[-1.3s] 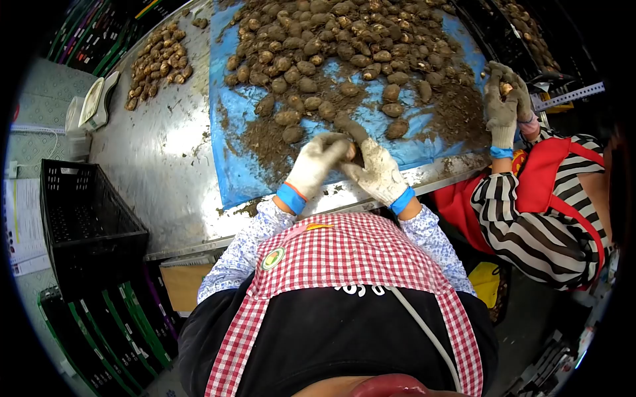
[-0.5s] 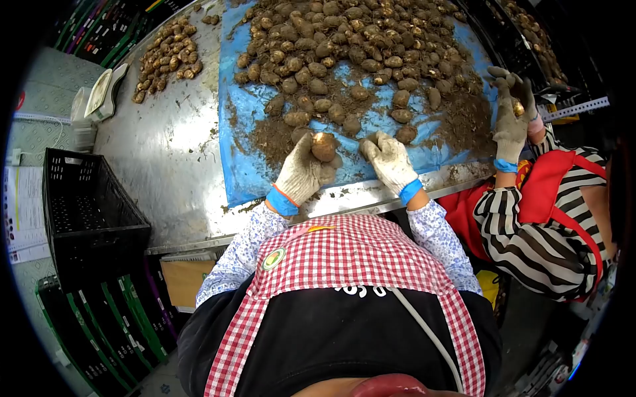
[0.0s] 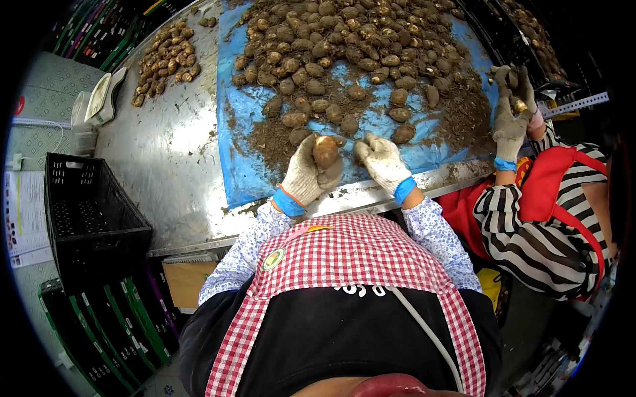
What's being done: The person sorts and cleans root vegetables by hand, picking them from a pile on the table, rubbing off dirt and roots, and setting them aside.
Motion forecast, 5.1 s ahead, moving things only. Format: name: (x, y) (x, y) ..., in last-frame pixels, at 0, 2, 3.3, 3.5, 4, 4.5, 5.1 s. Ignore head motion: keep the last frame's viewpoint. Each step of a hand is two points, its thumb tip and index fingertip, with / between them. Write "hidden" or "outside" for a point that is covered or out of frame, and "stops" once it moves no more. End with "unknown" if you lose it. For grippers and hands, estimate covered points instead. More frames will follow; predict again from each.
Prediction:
plump brown taro root: (325, 152) hidden (336, 143) (333, 143) (332, 135) (332, 128) (342, 129)
left hand: (314, 135)/(343, 140) (359, 141)/(358, 138) (325, 129)/(347, 145) (319, 128)/(330, 139) (321, 132)/(333, 126) (314, 127)/(326, 119) (335, 139)/(329, 116)
right hand: (359, 147)/(361, 146) (347, 130)/(339, 125) (342, 144)/(344, 137) (338, 153)/(341, 141) (339, 139)/(347, 137) (338, 145)/(345, 138) (341, 138)/(348, 127)

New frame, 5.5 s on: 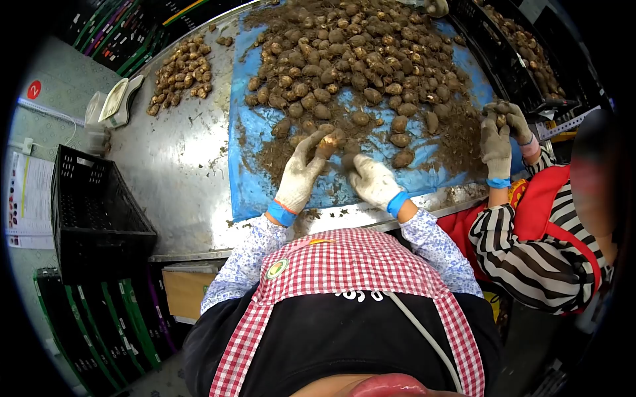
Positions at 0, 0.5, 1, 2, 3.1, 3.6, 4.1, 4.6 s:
plump brown taro root: (327, 145) (323, 157) hidden hidden hidden hidden hidden hidden
small brown taro root: hidden hidden hidden hidden hidden hidden (328, 165) (134, 143)
left hand: (325, 156)/(321, 137) (313, 166)/(325, 151) (314, 143)/(324, 151) (340, 48)/(330, 36) (329, 98)/(343, 111) (331, 142)/(325, 128) (327, 146)/(336, 158) (125, 147)/(134, 138)
right hand: (347, 171)/(353, 167) (345, 172)/(351, 162) (340, 175)/(345, 172) (369, 124)/(375, 112) (340, 118)/(338, 104) (340, 152)/(339, 136) (338, 162)/(338, 157) (350, 179)/(355, 159)

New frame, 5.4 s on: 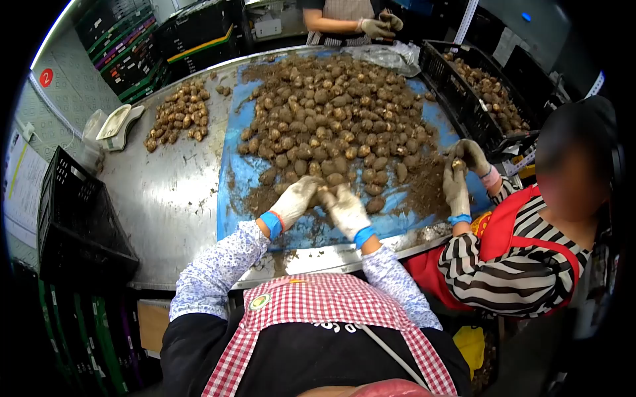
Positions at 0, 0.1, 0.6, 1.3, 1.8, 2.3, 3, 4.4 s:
oval brown taro root: (323, 190) (324, 190) (330, 194) (316, 202) (325, 210) (327, 201) (336, 212) (320, 217)
left hand: (315, 187)/(319, 180) (323, 199)/(328, 184) (318, 187)/(330, 180) (305, 189)/(319, 190) (311, 191)/(317, 188) (326, 201)/(324, 193) (325, 208)/(327, 196) (322, 210)/(324, 202)
right hand: (321, 192)/(334, 199) (328, 196)/(340, 198) (323, 207)/(332, 201) (320, 211)/(325, 212) (320, 220)/(325, 192) (338, 203)/(340, 190) (345, 193)/(341, 194) (341, 205)/(348, 209)

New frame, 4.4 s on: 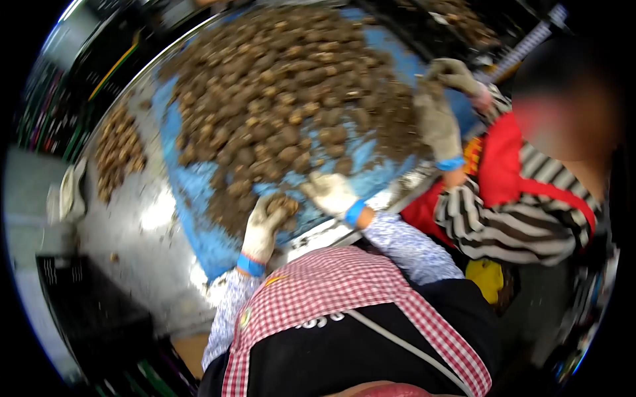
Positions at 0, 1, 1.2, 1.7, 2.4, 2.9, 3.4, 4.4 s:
oval brown taro root: (286, 206) (109, 229) stops
round taro root with pale tip: hidden hidden hidden (276, 189) (292, 195) (296, 181) (300, 186) (292, 202)
left hand: (282, 209)/(282, 194) (267, 156)/(286, 159) (282, 170)/(280, 161) (263, 189)/(273, 178) (279, 190)/(277, 186) (291, 193)/(283, 181) (282, 196)/(286, 187) (283, 203)/(283, 182)
right hand: (303, 185)/(314, 185) (282, 164)/(280, 149) (278, 172)/(278, 157) (297, 177)/(302, 158) (290, 208)/(290, 182) (304, 202)/(307, 190) (307, 180)/(306, 164) (297, 190)/(296, 184)

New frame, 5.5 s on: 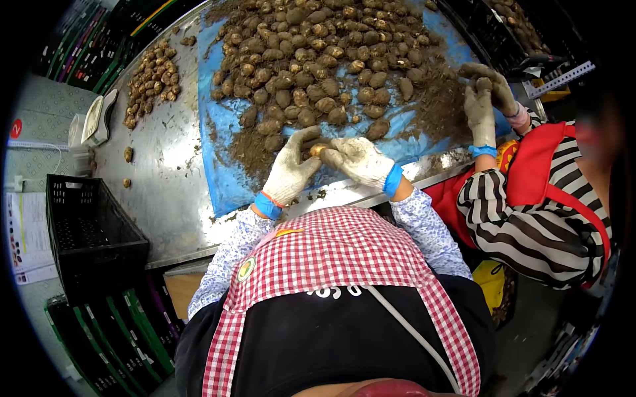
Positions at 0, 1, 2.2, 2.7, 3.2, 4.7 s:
round taro root with pale tip: (318, 150) (328, 156) (277, 147) (189, 148) (122, 155) (122, 155)
left hand: (322, 157)/(316, 130) (314, 168)/(301, 122) (243, 139)/(258, 137) (214, 89)/(226, 84) (280, 108)/(284, 102) (261, 129)/(277, 126)
right hand: (327, 164)/(329, 152) (333, 146)/(334, 142) (354, 81)/(354, 79) (338, 74)/(345, 61) (335, 107)/(337, 96) (301, 131)/(296, 125)

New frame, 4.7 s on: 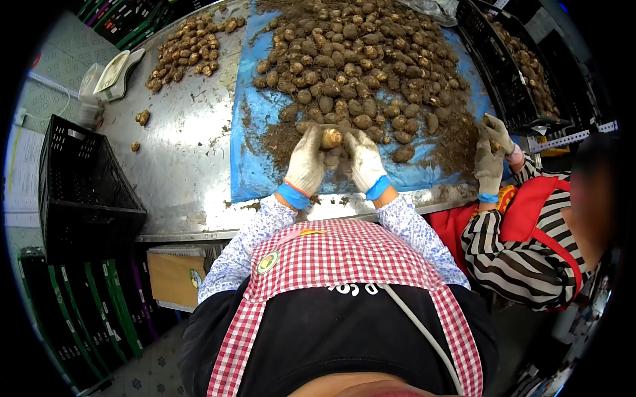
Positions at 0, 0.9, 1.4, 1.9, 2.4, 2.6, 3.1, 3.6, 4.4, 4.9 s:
small tapered taro root: (331, 138) (341, 153) (334, 149) (280, 142) (207, 137) (181, 136) (130, 137) stops
taro root with white end: hidden hidden hidden hidden hidden (387, 85) (360, 105) (324, 133) (332, 141) (330, 155)
left hand: (320, 130)/(333, 132) (321, 151)/(336, 143) (333, 149)/(333, 129) (279, 117)/(292, 129) (237, 71)/(245, 68) (282, 78)/(287, 78) (340, 119)/(339, 107) (308, 119)/(326, 129) (312, 121)/(326, 136) (310, 136)/(326, 144)
right hand: (349, 141)/(344, 134) (336, 157)/(335, 139) (351, 155)/(351, 144) (382, 92)/(388, 98) (386, 79)/(386, 68) (384, 86)/(396, 81) (351, 131)/(349, 118) (348, 135)/(354, 123) (340, 157)/(336, 151) (328, 157)/(337, 143)

